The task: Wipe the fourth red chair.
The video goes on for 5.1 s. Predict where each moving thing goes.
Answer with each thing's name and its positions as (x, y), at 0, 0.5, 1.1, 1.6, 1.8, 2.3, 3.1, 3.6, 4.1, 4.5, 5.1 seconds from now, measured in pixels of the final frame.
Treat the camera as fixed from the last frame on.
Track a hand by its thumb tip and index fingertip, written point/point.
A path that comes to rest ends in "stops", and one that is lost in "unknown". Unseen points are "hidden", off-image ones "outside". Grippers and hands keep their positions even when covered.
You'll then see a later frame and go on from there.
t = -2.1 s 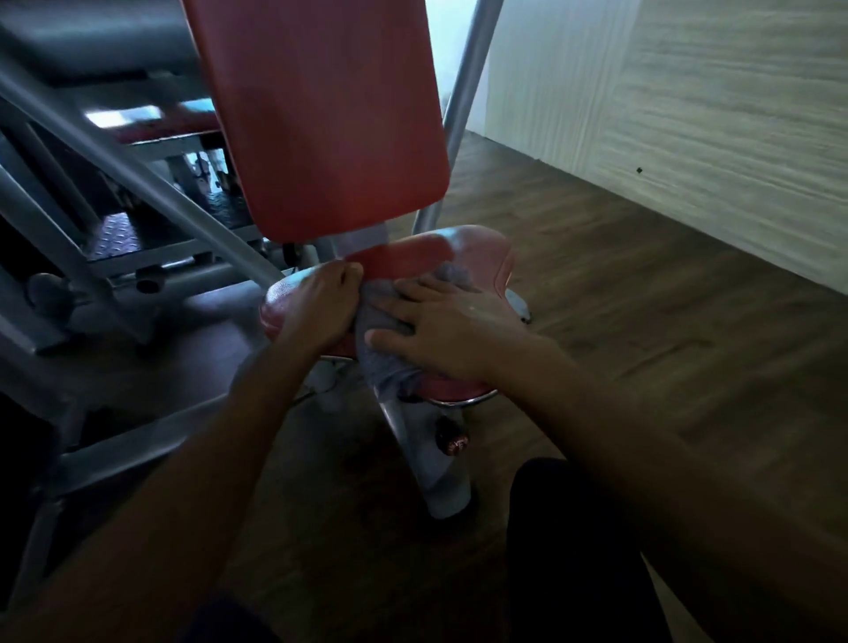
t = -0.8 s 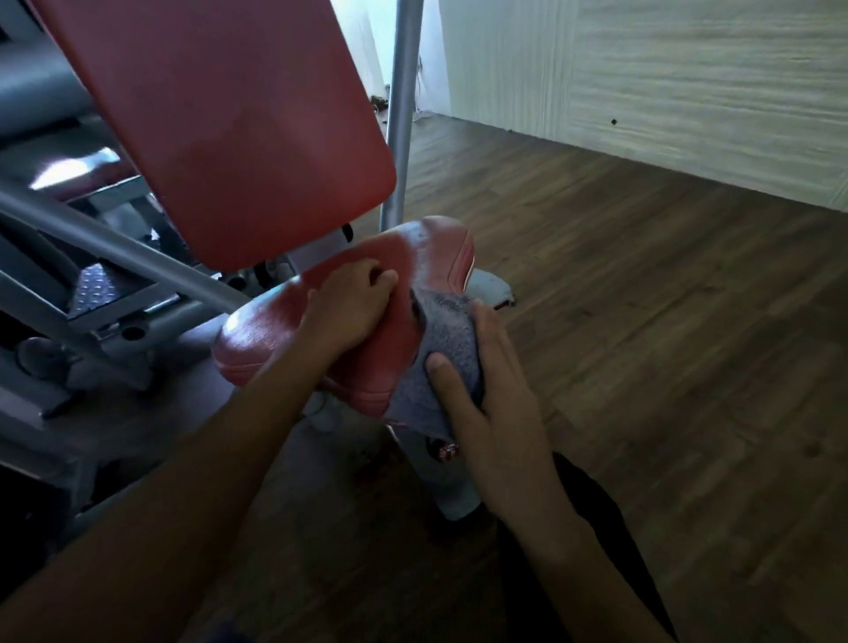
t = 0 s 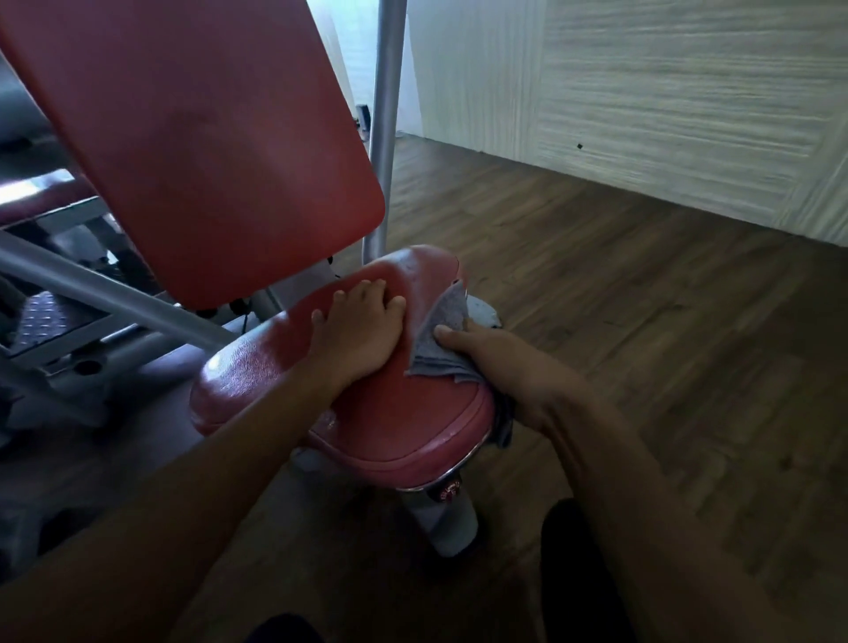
gray cleaning rag: (447, 345) (441, 307) (437, 285) (443, 280) (436, 271) (429, 281) (365, 312) (464, 375) (451, 351) (459, 377) (373, 319)
left hand: (396, 293)/(381, 276) (420, 255)/(408, 253) (416, 252)/(392, 257) (407, 261)/(387, 257) (411, 252)/(390, 254) (327, 288)/(311, 296) (264, 341)/(269, 334) (348, 318)/(335, 311) (361, 312)/(343, 301) (363, 315)/(345, 306) (268, 352)/(258, 348)
right hand: (427, 325)/(423, 322) (419, 279)/(455, 267) (440, 231)/(428, 254) (443, 237)/(425, 254) (428, 236)/(418, 254) (413, 258)/(392, 248) (343, 329)/(316, 324) (463, 364)/(463, 306) (449, 325)/(459, 295) (459, 346)/(458, 305) (332, 321)/(308, 304)

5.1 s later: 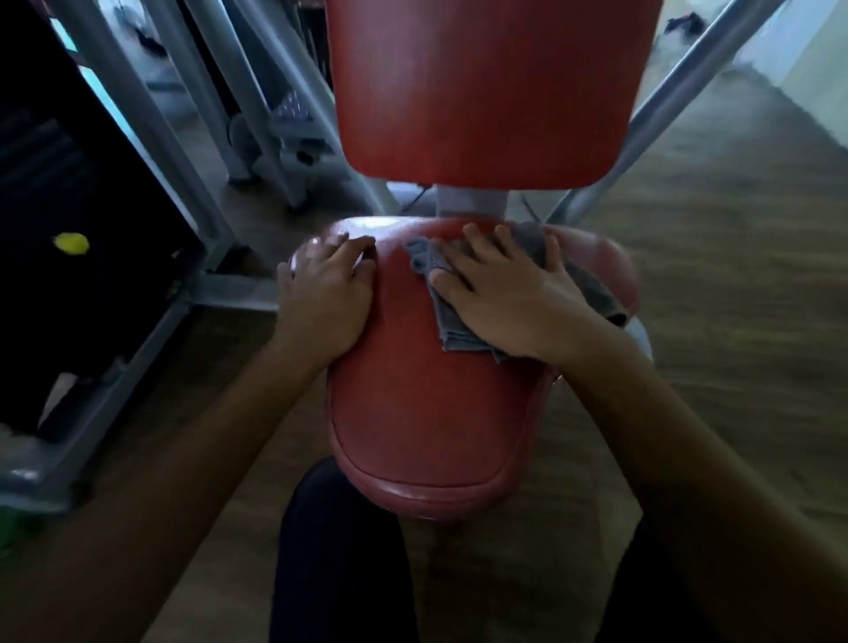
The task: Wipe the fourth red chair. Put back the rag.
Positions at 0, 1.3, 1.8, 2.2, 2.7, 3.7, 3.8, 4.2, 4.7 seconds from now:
left hand: (367, 254)/(372, 241) (364, 272)/(359, 248) (348, 271)/(355, 255) unknown
right hand: (438, 268)/(437, 231) (439, 305)/(434, 275) (457, 275)/(443, 253) unknown

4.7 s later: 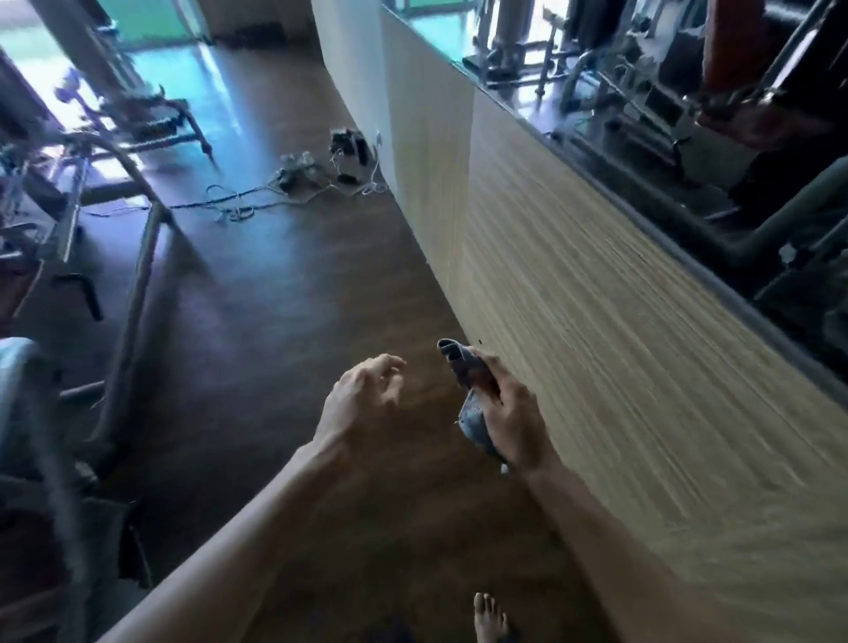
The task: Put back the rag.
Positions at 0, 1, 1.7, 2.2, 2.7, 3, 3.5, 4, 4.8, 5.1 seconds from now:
gray cleaning rag: (472, 394) (311, 130) (220, 73) (189, 55) (145, 28) (112, 19) (52, 13) outside outside outside
left hand: (398, 377)/(407, 368) (274, 144)/(276, 141) (193, 88)/(196, 88) (162, 62)/(165, 63) (122, 39)/(124, 40) (90, 27)/(92, 28) (32, 25)/(32, 26) outside outside outside
right hand: (471, 367)/(456, 352) (305, 113)/(302, 119) (216, 65)/(210, 64) (186, 47)/(181, 47) (141, 23)/(136, 22) (108, 12)/(104, 12) (44, 8)/(39, 9) outside outside outside

